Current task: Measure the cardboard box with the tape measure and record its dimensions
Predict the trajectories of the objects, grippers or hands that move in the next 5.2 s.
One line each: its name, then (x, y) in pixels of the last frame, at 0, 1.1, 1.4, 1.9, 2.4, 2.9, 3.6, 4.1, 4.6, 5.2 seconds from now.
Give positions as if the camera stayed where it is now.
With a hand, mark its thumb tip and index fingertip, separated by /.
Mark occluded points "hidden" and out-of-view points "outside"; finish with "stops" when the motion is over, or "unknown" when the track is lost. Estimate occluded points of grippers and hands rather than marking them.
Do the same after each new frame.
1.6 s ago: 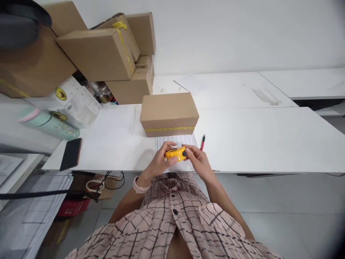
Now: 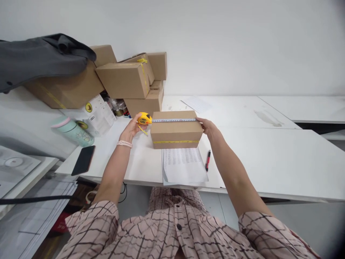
yellow tape measure: (144, 119) (181, 148) (185, 148) (153, 147) (148, 130) (162, 134) (188, 163) (188, 162) (186, 171) (184, 183)
cardboard box with yellow tape stripe: (176, 129) (176, 129) (176, 129) (176, 129) (182, 122) (180, 124) (177, 122) (177, 121) (177, 128) (175, 131)
left hand: (142, 113)/(145, 116) (183, 144)/(189, 146) (186, 144)/(191, 146) (162, 151)/(155, 140) (152, 130)/(149, 125) (169, 137)/(159, 128) (196, 169)/(188, 157) (195, 171)/(187, 157) unknown
right hand: (195, 118)/(197, 121) (177, 108)/(179, 112) (178, 110)/(180, 114) (204, 100)/(198, 105) (200, 106)/(199, 112) (192, 101)/(193, 109) (182, 102)/(191, 110) (185, 99)/(191, 109) (188, 105)/(193, 112) (213, 124)/(199, 126)

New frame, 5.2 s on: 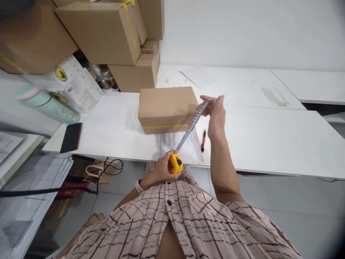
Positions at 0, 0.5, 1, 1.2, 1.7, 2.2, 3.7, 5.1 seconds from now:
yellow tape measure: (175, 163) (173, 171) (157, 119) (152, 100) stops
red and black pen: (203, 140) (203, 140) (204, 141) (207, 144) (213, 150) (182, 142) stops
left hand: (179, 175)/(176, 153) (177, 183)/(169, 154) unknown
right hand: (214, 100)/(197, 102) (185, 149)/(183, 159) (204, 138)/(209, 133) (209, 139)/(209, 134) (202, 146)/(202, 143) (172, 140)/(174, 145) stops

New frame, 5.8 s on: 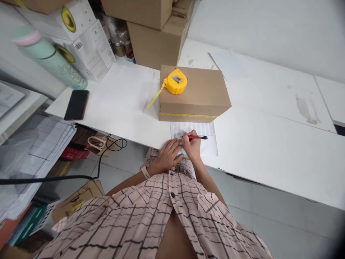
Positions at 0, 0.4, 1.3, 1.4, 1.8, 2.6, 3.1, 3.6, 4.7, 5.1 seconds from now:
yellow tape measure: (176, 82) (176, 82) (177, 81) (180, 80) (203, 118) (147, 76) (174, 80) (199, 79) (226, 150) (196, 119)
cardboard box with yellow tape stripe: (193, 93) (193, 93) (193, 93) (193, 93) (193, 93) (193, 93) (216, 105) (240, 112) (264, 114) (257, 114)
red and black pen: (194, 137) (195, 137) (246, 156) stops
left hand: (182, 154)/(183, 147) (182, 154)/(183, 147) (182, 90)/(177, 69) (187, 92)/(183, 70) (214, 123)/(212, 103) (149, 71)/(150, 70) (180, 71)/(181, 76) (211, 71)/(207, 75) (264, 161)/(250, 155) (206, 120)/(199, 112)
right hand: (185, 134)/(188, 139) (185, 134)/(188, 139) (218, 141)/(219, 133) (224, 139)/(225, 132) (225, 114)/(215, 122) (225, 80)/(227, 86) (247, 94)/(245, 100) (276, 103)/(276, 115) (272, 67)/(259, 79) (299, 118)/(283, 107)

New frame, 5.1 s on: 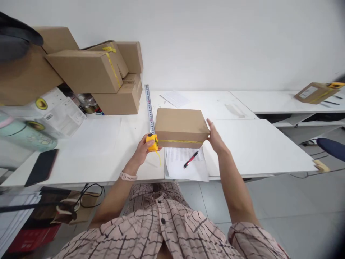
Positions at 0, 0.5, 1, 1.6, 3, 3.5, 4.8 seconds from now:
yellow tape measure: (153, 142) (155, 121) (182, 157) (184, 160) (172, 173) (172, 169) (155, 152)
cardboard box with yellow tape stripe: (181, 127) (182, 121) (178, 115) (177, 115) (177, 123) stops
left hand: (154, 141)/(153, 137) (163, 118)/(157, 114) (189, 160)/(185, 152) (190, 166)/(185, 157) (176, 186)/(175, 167) (175, 179)/(170, 161) (182, 178)/(184, 168)
right hand: (212, 121)/(207, 117) (197, 102)/(198, 110) (193, 93)/(190, 104) (188, 96)/(190, 105) (202, 106)/(198, 105) (184, 154)/(186, 152) (185, 152)/(182, 156)

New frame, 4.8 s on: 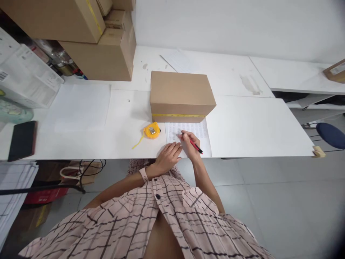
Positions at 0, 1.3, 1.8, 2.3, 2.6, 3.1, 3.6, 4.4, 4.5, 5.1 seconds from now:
red and black pen: (192, 143) (192, 138) (193, 138) (193, 137) (194, 137) (193, 138) (193, 138) (194, 137) (196, 137) (197, 139)
left hand: (181, 157)/(183, 148) (180, 158)/(183, 149) (180, 158)/(182, 148) (181, 157)/(182, 148) (181, 158)/(182, 148) (181, 158)/(182, 148) (180, 157)/(182, 148) (180, 157)/(182, 148) (181, 158)/(182, 148) (168, 141)/(166, 133)
right hand: (187, 133)/(183, 136) (181, 134)/(186, 140) (182, 134)/(186, 140) (183, 134)/(187, 140) (183, 134)/(188, 140) (183, 135)/(187, 140) (183, 134)/(188, 140) (184, 134)/(188, 140) (186, 133)/(190, 139) (203, 140)/(201, 131)

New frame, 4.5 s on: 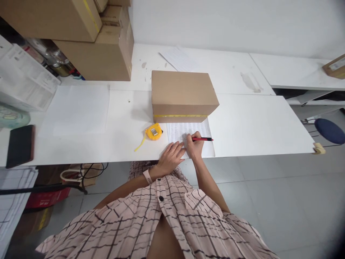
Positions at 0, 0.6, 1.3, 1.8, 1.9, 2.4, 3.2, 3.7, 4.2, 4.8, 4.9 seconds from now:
yellow tape measure: (154, 132) (153, 131) (170, 133) (128, 84) (129, 83) (138, 85) (189, 137) (183, 139) (150, 109) (171, 134) (177, 145)
cardboard box with yellow tape stripe: (183, 96) (183, 96) (183, 96) (183, 96) (183, 96) (180, 100) (181, 99) (181, 99) (190, 99) (175, 87) (176, 86)
red and black pen: (201, 139) (200, 140) (210, 152) stops
left hand: (184, 159)/(185, 149) (170, 143)/(169, 135) (176, 135)/(172, 119) (127, 71)/(124, 69) (130, 73)/(126, 70) (140, 73)/(137, 73) (201, 135)/(197, 133) (189, 138)/(185, 130) (155, 110)/(150, 102) (177, 136)/(171, 125) (183, 148)/(177, 138)
right hand: (189, 134)/(192, 140) (206, 140)/(203, 131) (186, 125)/(185, 130) (217, 81)/(220, 87) (212, 83)/(215, 88) (205, 84)/(208, 92) (181, 67)/(185, 75) (205, 47)/(195, 61) (216, 77)/(208, 81) (201, 48)/(193, 68) (201, 46)/(193, 70)

